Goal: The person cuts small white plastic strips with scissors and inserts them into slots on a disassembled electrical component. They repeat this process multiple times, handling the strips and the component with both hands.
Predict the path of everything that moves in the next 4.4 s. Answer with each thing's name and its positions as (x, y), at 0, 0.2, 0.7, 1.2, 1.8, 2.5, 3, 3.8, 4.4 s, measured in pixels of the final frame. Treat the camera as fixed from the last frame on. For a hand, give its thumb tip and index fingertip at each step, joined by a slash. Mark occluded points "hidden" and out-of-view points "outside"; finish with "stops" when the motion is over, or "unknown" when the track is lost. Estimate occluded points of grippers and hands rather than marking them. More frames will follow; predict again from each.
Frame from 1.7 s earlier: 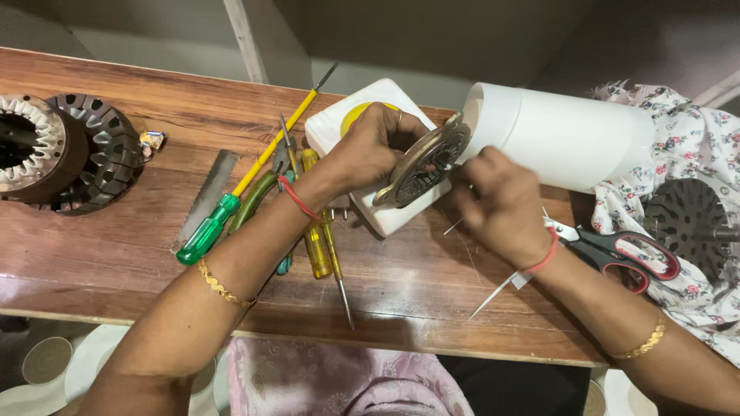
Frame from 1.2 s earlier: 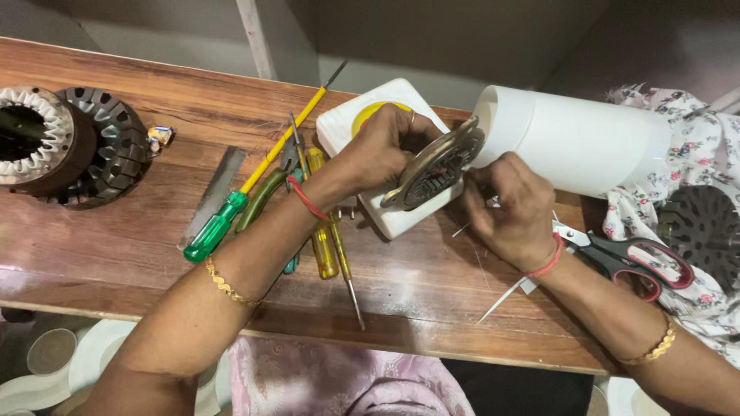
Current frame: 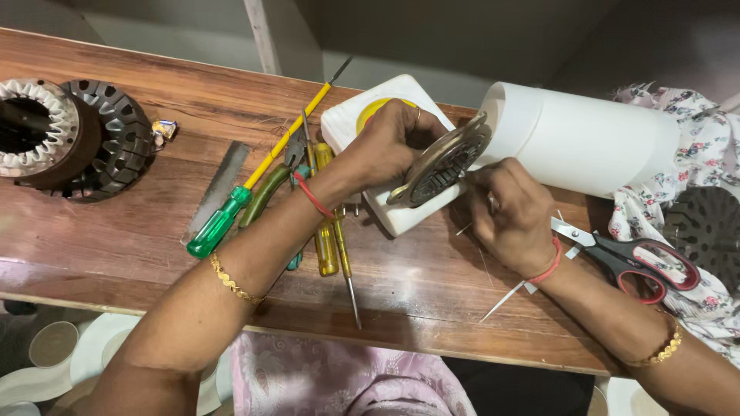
right hand: (477, 189)/(475, 179) (476, 187)/(474, 177) (484, 186)/(480, 176) (479, 185)/(488, 179) (469, 190)/(467, 181) (468, 195)/(477, 190) (467, 185)/(475, 183) (466, 176)/(484, 165) (466, 176)/(482, 174)

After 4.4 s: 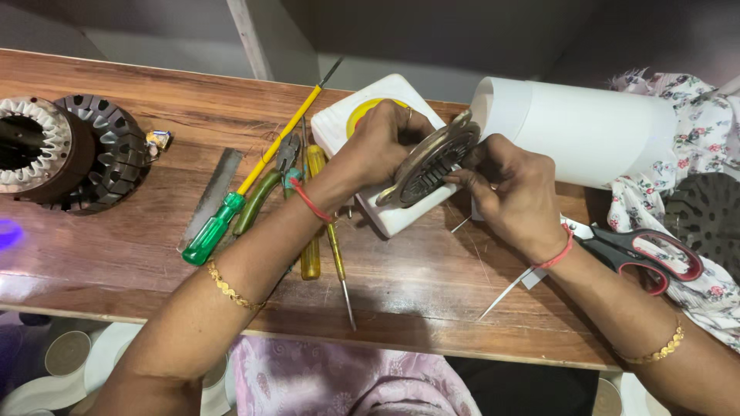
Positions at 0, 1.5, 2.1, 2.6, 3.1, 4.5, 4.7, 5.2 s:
right hand: (459, 170)/(475, 167) (461, 171)/(475, 177) (464, 173)/(476, 171) (463, 172)/(467, 167) (463, 167)/(464, 173) (465, 162)/(461, 172) (469, 182)/(468, 171) (464, 172)/(466, 173)

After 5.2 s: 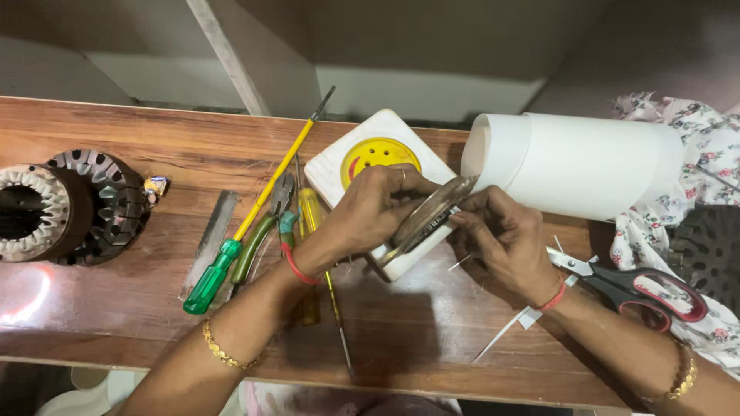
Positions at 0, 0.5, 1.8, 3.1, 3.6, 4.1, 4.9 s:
small white plastic strip: hidden hidden hidden (441, 180) (510, 299) (487, 269) (489, 276)
left hand: (420, 207)/(437, 191) (419, 203)/(434, 190) (420, 200)/(429, 187) (428, 191)/(438, 159) (476, 331)/(509, 306) (482, 280)/(486, 264) (476, 284)/(498, 268)
right hand: (460, 215)/(462, 216) (458, 213)/(462, 212) (504, 252)/(498, 232) (489, 271)/(486, 242) (500, 274)/(492, 267) (507, 275)/(505, 265) (537, 219)/(534, 215)

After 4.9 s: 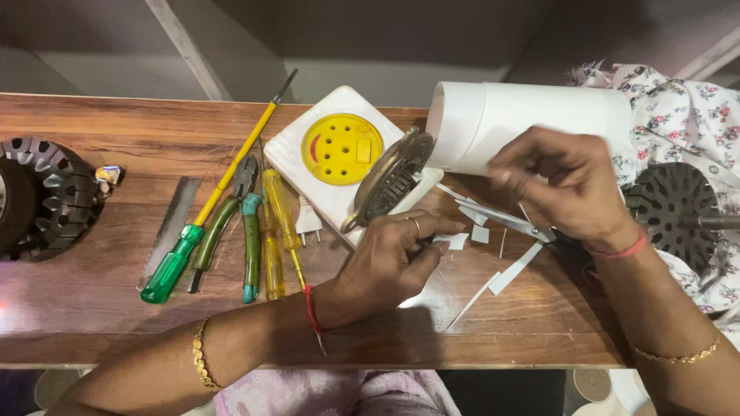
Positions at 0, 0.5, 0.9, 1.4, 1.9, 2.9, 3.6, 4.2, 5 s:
black and red scissors: (561, 243) (561, 243) (554, 263) (558, 267) (539, 293) (543, 278) (537, 283) (526, 303) (517, 301)
small white plastic strip: (452, 240) (462, 256) (463, 239) (463, 237) (468, 238) (453, 232) (456, 239) (466, 238) (474, 242)
left hand: (440, 249)/(460, 231) (455, 259)/(462, 253) (465, 245)/(467, 245) (461, 242)/(468, 239) (462, 240)/(467, 241) (434, 212)/(474, 232) (456, 240)/(472, 231) (465, 241)/(471, 217) (469, 244)/(468, 242)
right hand: (495, 181)/(492, 176) (559, 289)/(575, 250) (556, 296)/(561, 252) (577, 308)/(582, 270) (575, 353)/(558, 285) (549, 336)/(556, 281) (544, 337)/(549, 283) (552, 364)/(552, 297) (533, 362)/(535, 305)

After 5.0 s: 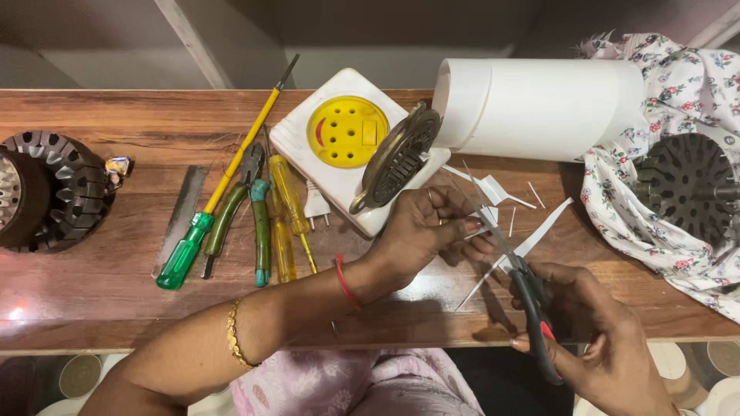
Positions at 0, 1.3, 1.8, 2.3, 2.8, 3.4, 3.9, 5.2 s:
black and red scissors: (524, 280) (529, 287) (533, 286) (556, 247) (527, 248) stops
small white plastic strip: (480, 221) (482, 225) (481, 226) (486, 226) (476, 239) (466, 215) stops
left hand: (474, 222)/(473, 221) (479, 224)/(479, 225) (478, 222)/(478, 221) (478, 223)/(487, 214) (478, 222)/(481, 200) (460, 217)/(456, 220) (461, 214)/(465, 215) (470, 224)/(472, 225)
right hand: (540, 339)/(542, 284) (533, 336)/(540, 296) (543, 335)/(545, 295) (566, 288)/(582, 261) (488, 246)/(478, 235) (478, 226)/(473, 221) (479, 212)/(473, 213) (485, 214)/(482, 219)

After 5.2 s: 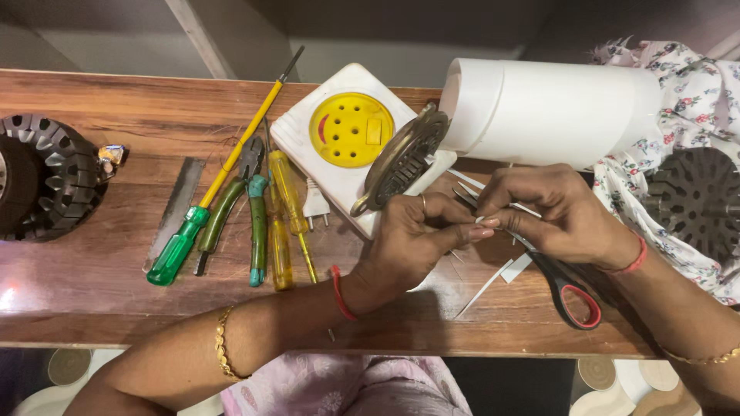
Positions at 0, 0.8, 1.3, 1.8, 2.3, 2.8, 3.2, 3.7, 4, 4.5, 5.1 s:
small white plastic strip: (481, 221) (479, 224) (476, 226) (482, 243) (492, 213) (471, 213) (465, 216) (467, 216) (466, 214) (465, 230) hidden
left hand: (479, 231)/(481, 232) (478, 236)/(480, 237) (481, 235)/(467, 242) (460, 240)/(462, 234) (482, 237)/(475, 214) (465, 205)/(472, 201) (467, 208)/(467, 214) (463, 216)/(463, 216) (448, 216)/(454, 192) (453, 220)/(459, 209) (450, 245)/(462, 221)
right hand: (495, 220)/(491, 225) (497, 225)/(492, 228) (504, 228)/(492, 228) (492, 242)/(492, 236) (497, 204)/(494, 209) (498, 216)/(486, 211) (481, 217)/(481, 218) (481, 228)/(480, 223) (468, 228)/(480, 226) (479, 236)/(488, 238) (507, 220)/(495, 201)

